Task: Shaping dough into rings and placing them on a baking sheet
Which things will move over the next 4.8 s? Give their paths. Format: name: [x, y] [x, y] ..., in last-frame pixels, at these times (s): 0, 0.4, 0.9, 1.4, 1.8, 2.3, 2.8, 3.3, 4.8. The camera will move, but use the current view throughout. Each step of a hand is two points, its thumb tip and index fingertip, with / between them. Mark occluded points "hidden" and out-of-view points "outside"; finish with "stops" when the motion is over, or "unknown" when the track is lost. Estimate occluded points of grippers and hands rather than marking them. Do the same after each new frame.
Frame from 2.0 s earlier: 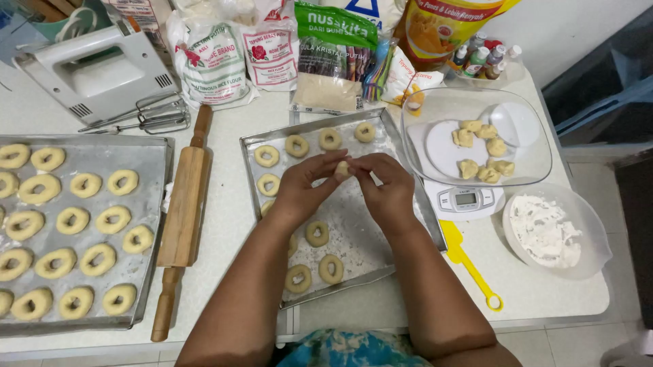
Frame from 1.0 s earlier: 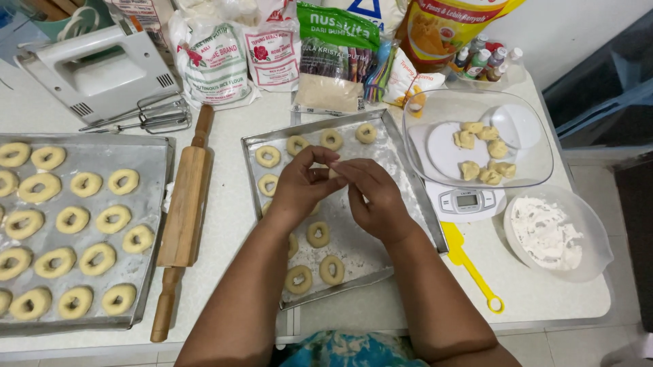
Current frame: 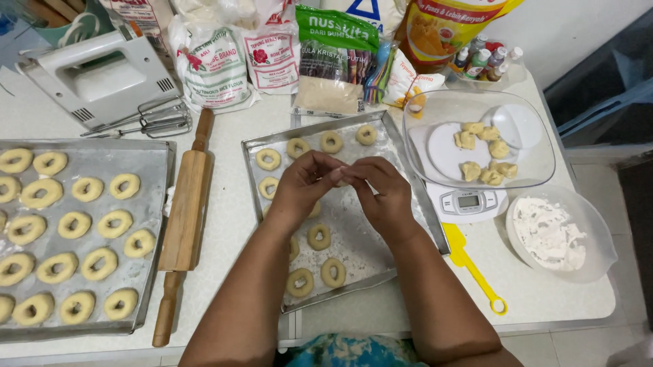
left hand: [344, 171]/[342, 164] [333, 165]/[337, 155] [333, 166]/[341, 156] [338, 171]/[345, 163] [345, 173]/[351, 158] [340, 167]/[356, 165] [335, 167]/[346, 165] [343, 172]/[337, 154] [342, 169]/[339, 165]

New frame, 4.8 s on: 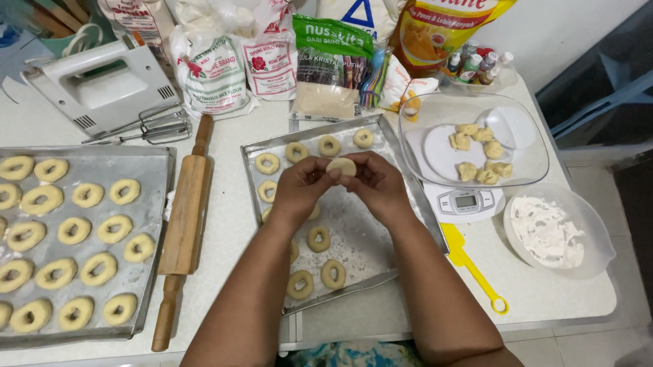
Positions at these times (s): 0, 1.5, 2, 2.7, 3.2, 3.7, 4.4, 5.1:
left hand: [340, 171]/[337, 167] [347, 181]/[336, 182] [350, 180]/[343, 172] [337, 172]/[340, 174] [340, 172]/[338, 174] [338, 172]/[339, 179] [333, 170]/[334, 178] [340, 177]/[340, 177]
right hand: [340, 177]/[343, 161] [348, 174]/[343, 180] [344, 176]/[341, 163] [348, 183]/[354, 138] [346, 182]/[356, 138] [346, 184]/[355, 136] [346, 190]/[349, 140] [349, 182]/[351, 138]

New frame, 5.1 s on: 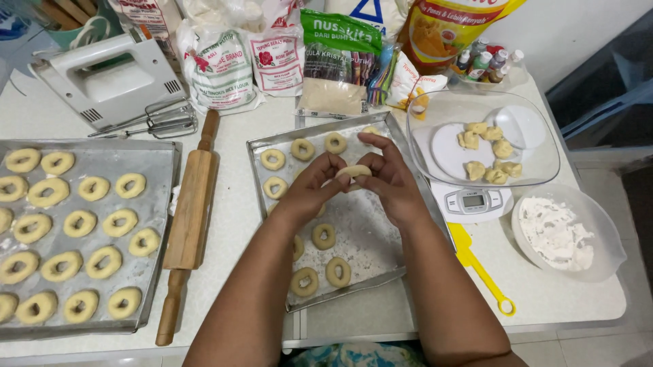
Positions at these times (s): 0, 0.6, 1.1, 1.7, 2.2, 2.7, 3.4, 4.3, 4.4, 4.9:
left hand: [347, 174]/[347, 173] [349, 169]/[350, 183] [354, 174]/[349, 187] [353, 171]/[349, 163] [342, 164]/[347, 163] [336, 170]/[340, 157] [343, 170]/[338, 154] [353, 182]/[346, 158] stops
right hand: [356, 178]/[359, 134] [353, 173]/[361, 133] [360, 169]/[369, 131] [358, 171]/[354, 149] [351, 166]/[346, 155] [363, 167]/[362, 138] [361, 162]/[360, 150] [361, 162]/[361, 155] [358, 162]/[362, 156] [350, 175]/[351, 159]

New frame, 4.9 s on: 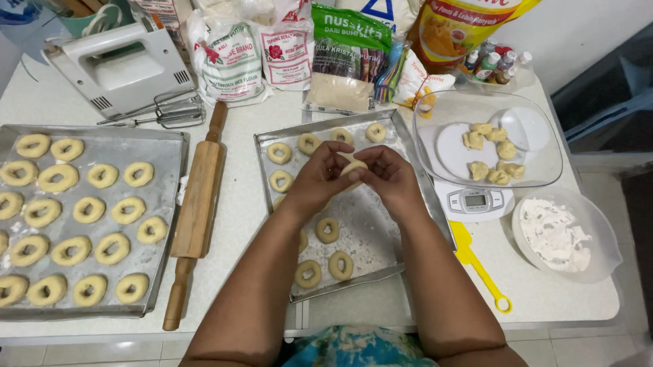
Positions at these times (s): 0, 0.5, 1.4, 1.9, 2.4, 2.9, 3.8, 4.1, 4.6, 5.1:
pale yellow dough piece: [353, 168] [352, 172] [351, 191] stops
pale yellow dough piece: [473, 140] [473, 140] [473, 140] [473, 140] [473, 140] [478, 138] [360, 161] [351, 164] [362, 157] [347, 162]
left hand: [359, 178]/[352, 151] [359, 180]/[353, 155] [311, 141]/[304, 128] [317, 143]/[310, 129] [320, 146]/[318, 133] [323, 146]/[318, 133] [354, 160]/[358, 147] [355, 168]/[355, 158] [355, 163]/[360, 155] [338, 164]/[345, 153]
right hand: [356, 171]/[357, 155] [361, 169]/[365, 140] [355, 189]/[347, 177] [370, 179]/[364, 161] [512, 134]/[488, 126] [483, 146]/[485, 136] [351, 167]/[358, 147] [364, 161]/[360, 154] [367, 158]/[371, 151] [350, 169]/[354, 154]

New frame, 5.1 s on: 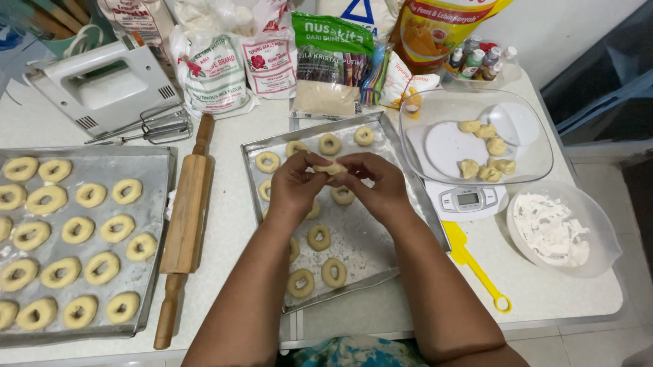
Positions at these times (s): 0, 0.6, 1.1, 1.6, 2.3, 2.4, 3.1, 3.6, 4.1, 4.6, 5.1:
left hand: [325, 171]/[331, 159] [331, 167]/[325, 152] [340, 173]/[331, 165] [330, 172]/[338, 165] [328, 173]/[324, 153] [331, 178]/[330, 149] [337, 173]/[341, 159] [331, 168]/[322, 165] [338, 168]/[337, 155] [334, 170]/[337, 158] [345, 172]/[344, 158]
right hand: [337, 175]/[340, 160] [342, 173]/[335, 167] [348, 170]/[347, 161] [350, 170]/[344, 168] [337, 173]/[339, 159] [344, 171]/[345, 155] [349, 167]/[346, 168] [338, 176]/[336, 164] [345, 173]/[334, 164] [346, 171]/[349, 166] [353, 165]/[351, 163]

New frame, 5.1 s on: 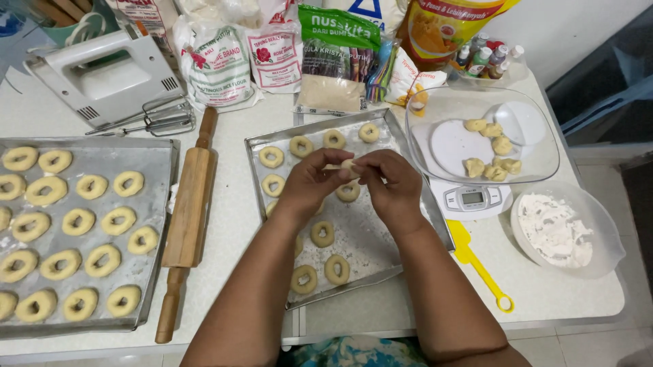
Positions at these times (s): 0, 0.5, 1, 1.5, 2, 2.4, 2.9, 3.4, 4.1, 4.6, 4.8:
pale yellow dough piece: [348, 167] [348, 170] [345, 173] [342, 162] [344, 169] [350, 167] [349, 169] [352, 162] [366, 192] [374, 212] [374, 215]
left hand: [351, 168]/[350, 154] [343, 161]/[353, 157] [340, 159]/[351, 158] [342, 163]/[343, 149] [347, 172]/[346, 158] [347, 165]/[343, 151] [359, 169]/[358, 165] [356, 170]/[348, 162] [359, 197]/[358, 201] [374, 219]/[368, 225] [373, 219]/[372, 224]
right hand: [359, 161]/[358, 159] [358, 163]/[358, 163] [350, 170]/[352, 164] [358, 159]/[362, 137] [345, 173]/[353, 163] [352, 163]/[355, 161] [357, 159]/[355, 162] [352, 166]/[353, 155] [368, 197]/[367, 193] [377, 216]/[378, 214] [372, 221]/[382, 212]

